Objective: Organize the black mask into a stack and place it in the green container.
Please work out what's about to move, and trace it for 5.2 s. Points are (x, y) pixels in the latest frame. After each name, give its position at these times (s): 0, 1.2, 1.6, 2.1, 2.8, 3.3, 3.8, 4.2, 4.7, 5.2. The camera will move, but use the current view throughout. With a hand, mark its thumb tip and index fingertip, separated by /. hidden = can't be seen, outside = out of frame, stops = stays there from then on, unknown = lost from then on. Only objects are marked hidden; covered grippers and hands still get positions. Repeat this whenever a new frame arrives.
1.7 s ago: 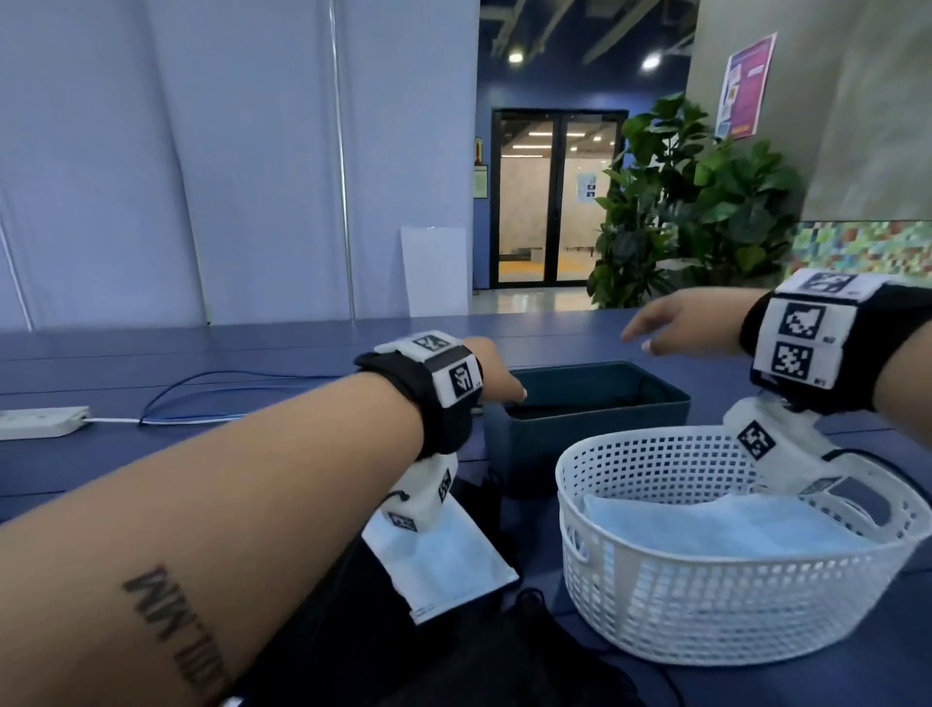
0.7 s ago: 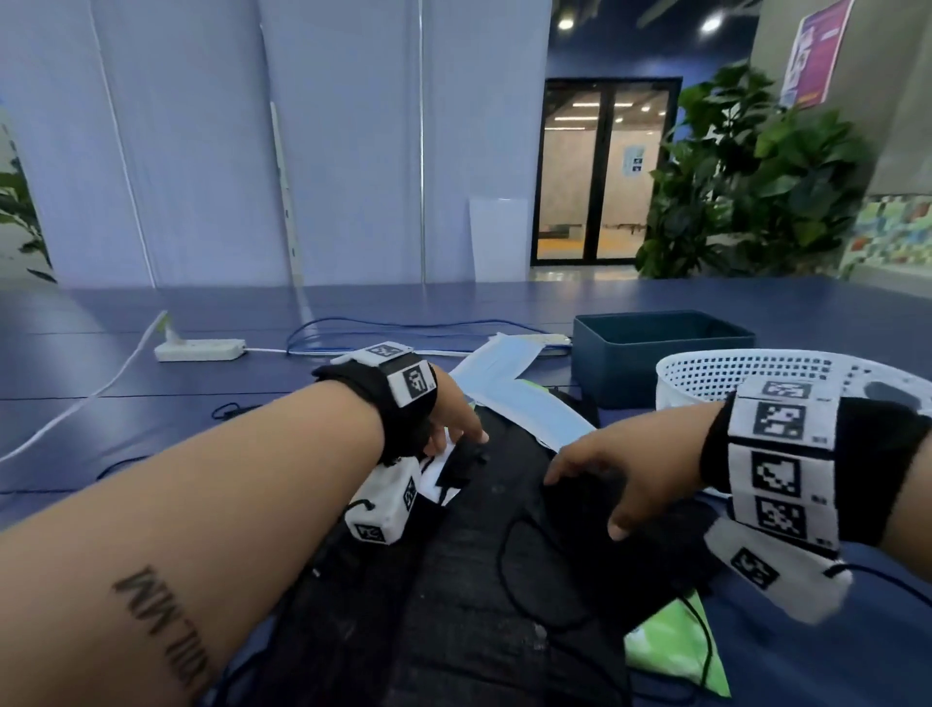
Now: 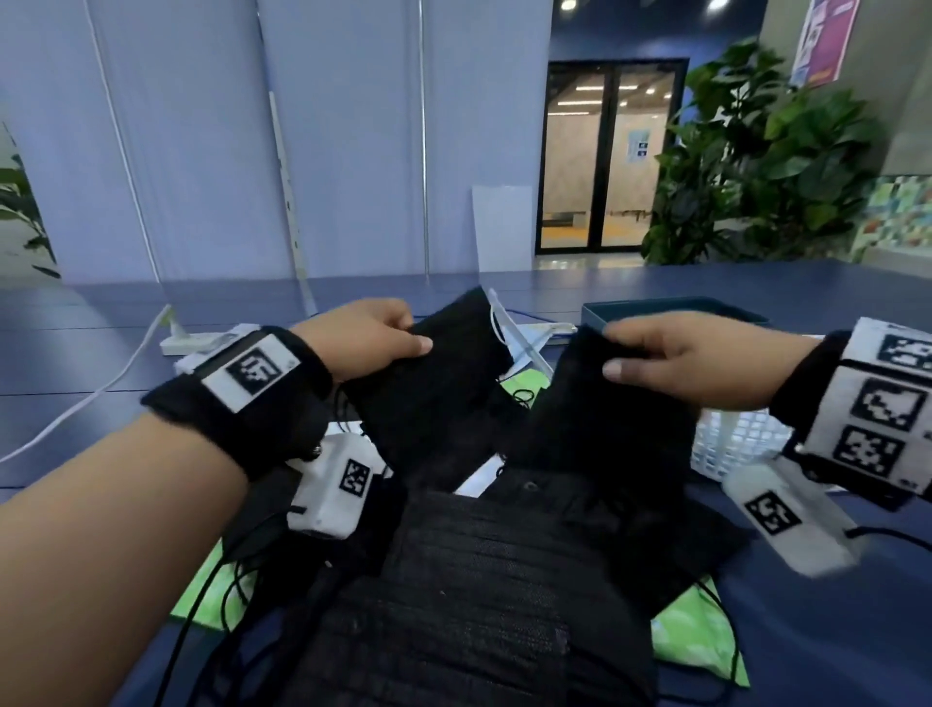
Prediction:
stack of black masks: (434, 391) (392, 389) (373, 378) (249, 350) (241, 357) (214, 359) (238, 362) (257, 374) (305, 370) (342, 394)
small bunch of black masks: hidden hidden hidden hidden (480, 514) (437, 647) (428, 646) (484, 420) (468, 332) (368, 377)
left hand: (433, 340)/(406, 346) (360, 362)/(398, 354) (351, 371)/(368, 338) (236, 334)/(260, 325) (232, 340)/(255, 331) (210, 343)/(230, 333) (230, 347)/(248, 338) (249, 352)/(267, 343) (290, 333)/(324, 326) (340, 366)/(356, 335)
right hand: (595, 369)/(577, 372) (410, 329)/(392, 308) (386, 360)/(381, 348) (425, 400)/(418, 390) (448, 465)/(437, 450) (404, 583)/(395, 572) (401, 614)/(380, 549) (465, 369)/(476, 367) (468, 275)/(442, 276) (358, 265)/(341, 328)

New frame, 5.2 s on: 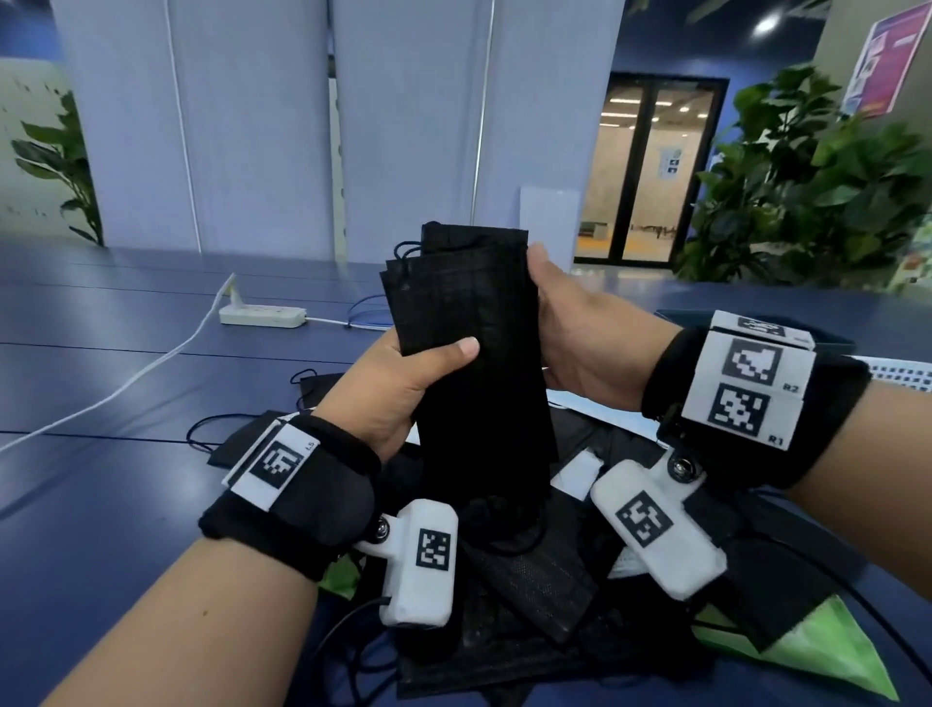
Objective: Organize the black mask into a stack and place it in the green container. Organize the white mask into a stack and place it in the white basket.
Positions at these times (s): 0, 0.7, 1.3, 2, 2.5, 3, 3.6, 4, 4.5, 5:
stack of black masks: (473, 372) (489, 372) (525, 311) (618, 165) (757, 226) (750, 293) (756, 333) (748, 353) (750, 342) (750, 342)
left hand: (473, 343)/(475, 314) (496, 374)/(508, 343) (516, 302)/(523, 264) (594, 161)/(607, 162) (677, 212)/(674, 214) (702, 290)/(675, 285) (725, 316)/(701, 295) (765, 355)/(712, 376) (758, 287)/(723, 322) (518, 363)/(500, 380)
right hand: (513, 242)/(460, 307) (540, 353)/(563, 349) (541, 375)/(531, 345) (713, 148)/(693, 158) (815, 223)/(818, 218) (830, 281)/(832, 265) (812, 320)/(774, 326) (801, 350)/(751, 347) (772, 302)/(761, 300) (676, 284)/(671, 296)

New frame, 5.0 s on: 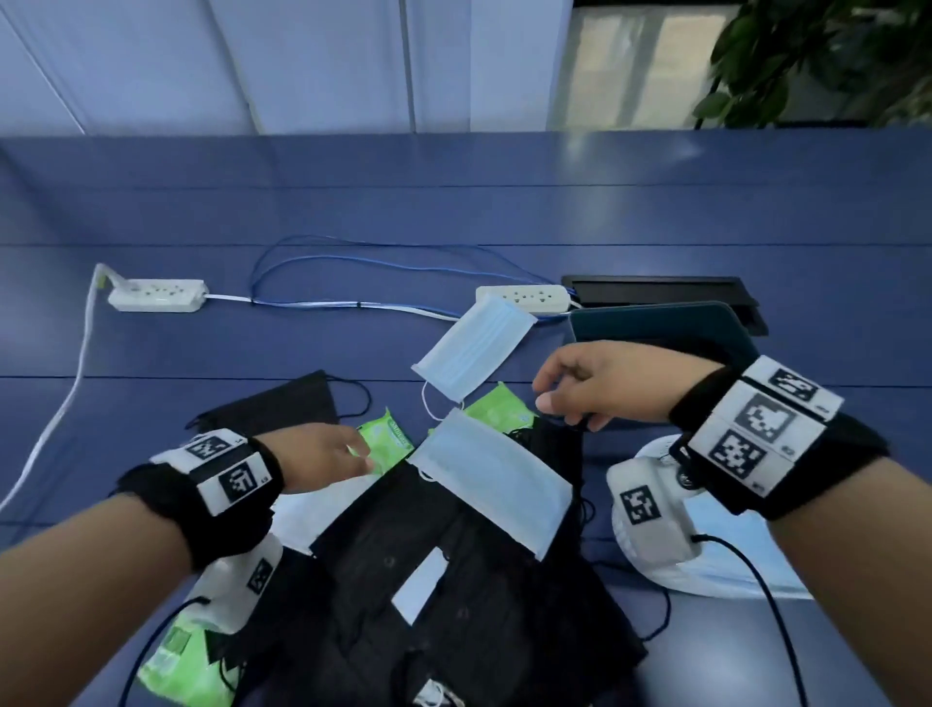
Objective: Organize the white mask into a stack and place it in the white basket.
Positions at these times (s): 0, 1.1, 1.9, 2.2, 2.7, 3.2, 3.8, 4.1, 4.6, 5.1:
light blue mask: (491, 478) (450, 369) (483, 357) (440, 370) (452, 376) (374, 386) hidden hidden hidden hidden
white mask: (320, 513) (318, 516) (294, 431) (338, 348) (418, 406) (334, 404) (287, 362) (305, 391) (375, 427) (445, 467)
light blue mask: (475, 347) (475, 347) (475, 347) (475, 347) (475, 347) (475, 347) (478, 349) (478, 336) (459, 395) hidden
left hand: (374, 463)/(369, 458) (330, 504)/(334, 455) (318, 401)/(295, 405) (334, 330)/(358, 327) (401, 364)/(417, 346) (338, 375)/(356, 348) (284, 335)/(310, 327) (284, 345)/(312, 345) (359, 337)/(408, 355) (453, 442)/(461, 371)
right hand: (532, 407)/(536, 399) (491, 366)/(488, 379) (511, 363)/(497, 364) (465, 371)/(439, 373) (468, 368)/(441, 365) (423, 395)/(411, 403) (491, 339)/(502, 347) (484, 325)/(479, 319) (472, 357)/(461, 341) (448, 479)/(518, 388)

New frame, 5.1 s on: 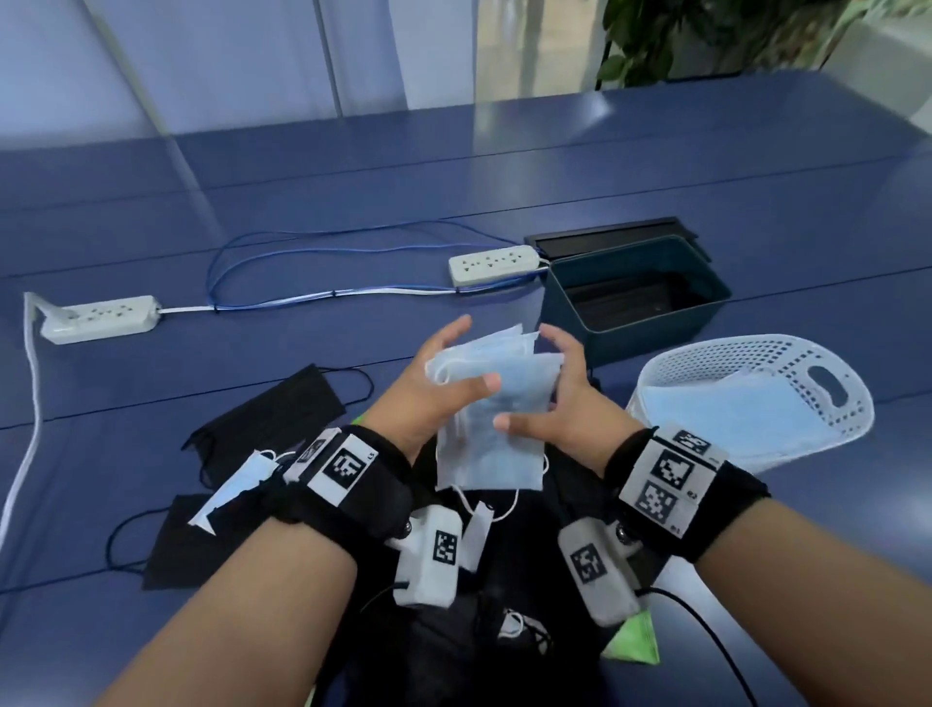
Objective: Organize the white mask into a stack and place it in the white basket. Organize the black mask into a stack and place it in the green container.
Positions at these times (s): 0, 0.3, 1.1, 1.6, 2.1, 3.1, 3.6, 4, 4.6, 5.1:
white mask: (492, 411) (497, 418) (727, 370) (748, 391) (736, 412) stops
thick stack of black masks: hidden hidden hidden hidden (478, 464) (451, 484) (440, 450) (396, 470) (454, 426) (421, 466)
left hand: (501, 383)/(482, 324) (522, 424)/(525, 391) (639, 362)/(653, 348) (679, 407)/(660, 403) (671, 442)/(657, 404) (435, 483)/(418, 453) (415, 434)/(409, 427) (387, 430)/(396, 405) (427, 364)/(474, 382) (427, 445)/(436, 424)
right hand: (493, 425)/(535, 332) (501, 442)/(516, 365) (818, 362)/(791, 353) (835, 376)/(845, 354) (809, 396)/(803, 379) (555, 485)/(594, 444) (550, 472)/(574, 451) (568, 478)/(576, 474) (465, 470)/(475, 473) (598, 513)/(627, 526)

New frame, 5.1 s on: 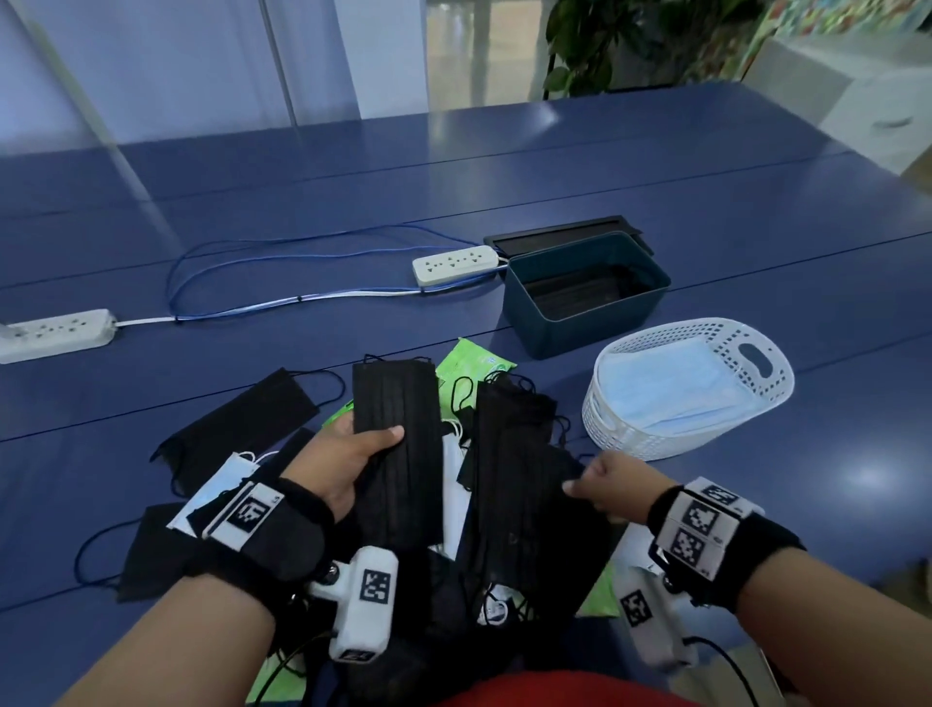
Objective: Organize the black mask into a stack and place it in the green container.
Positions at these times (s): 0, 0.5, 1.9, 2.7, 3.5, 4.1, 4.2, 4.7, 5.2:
thick stack of black masks: (398, 452) (378, 450) (425, 446) (389, 451) (400, 457) (428, 438) (455, 427) (478, 412) (479, 434)
left hand: (402, 433)/(410, 412) (366, 408)/(396, 413) (431, 431)/(441, 410) (397, 428)/(404, 411) (407, 428)/(415, 420) (427, 398)/(440, 389) (443, 392)/(457, 379) (456, 387)/(452, 347) (466, 413)/(469, 386)
right hand: (564, 485)/(590, 493) (533, 487)/(573, 513) (549, 459)/(575, 470) (519, 478)/(547, 494) (589, 503)/(605, 507) (544, 423)/(538, 403) (531, 424)/(523, 402) (550, 408)/(527, 420) (568, 393)/(548, 395)

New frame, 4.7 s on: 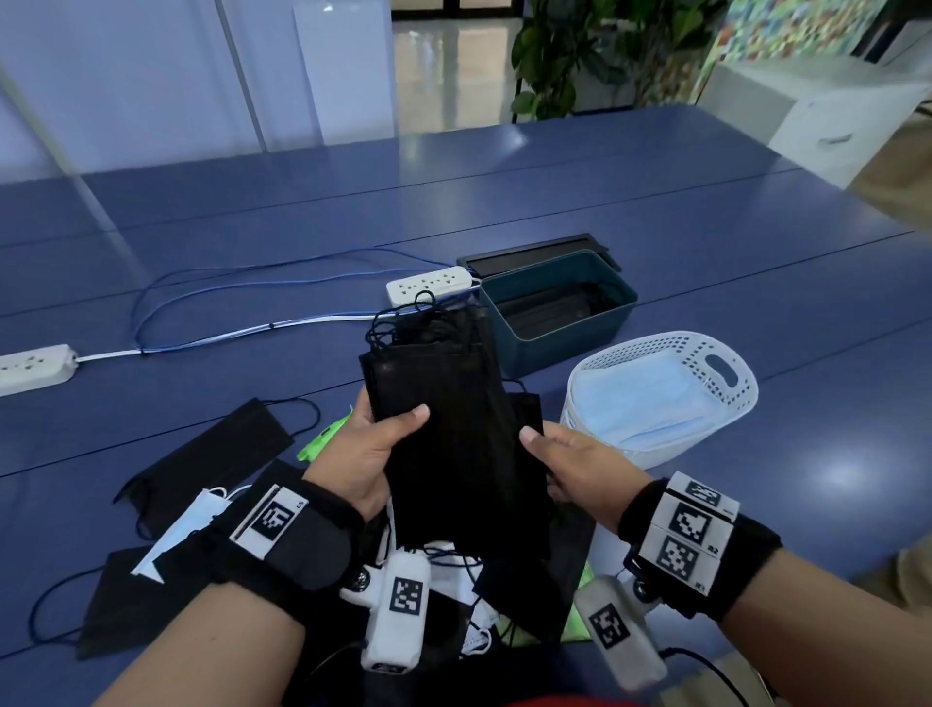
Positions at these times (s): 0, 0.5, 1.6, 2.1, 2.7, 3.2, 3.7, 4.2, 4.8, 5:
thick stack of black masks: (451, 437) (454, 460) (474, 444) (471, 449) (427, 418) (422, 429) (435, 423) (416, 427) (458, 442) (454, 444)
left hand: (429, 413)/(424, 372) (437, 440)/(442, 412) (473, 429)/(458, 387) (467, 442)/(466, 420) (379, 381)/(403, 386) (359, 385)/(392, 391) (361, 393)/(384, 396) (361, 391)/(381, 380) (464, 468)/(452, 420) (470, 471)/(464, 443)
right hand: (524, 429)/(502, 442) (541, 412)/(522, 415) (482, 428)/(468, 397) (473, 459)/(487, 410) (502, 439)/(516, 433) (480, 476)/(471, 447) (537, 395)/(529, 401) (498, 446)/(521, 410) (484, 472)/(481, 420) (476, 473)/(465, 412)

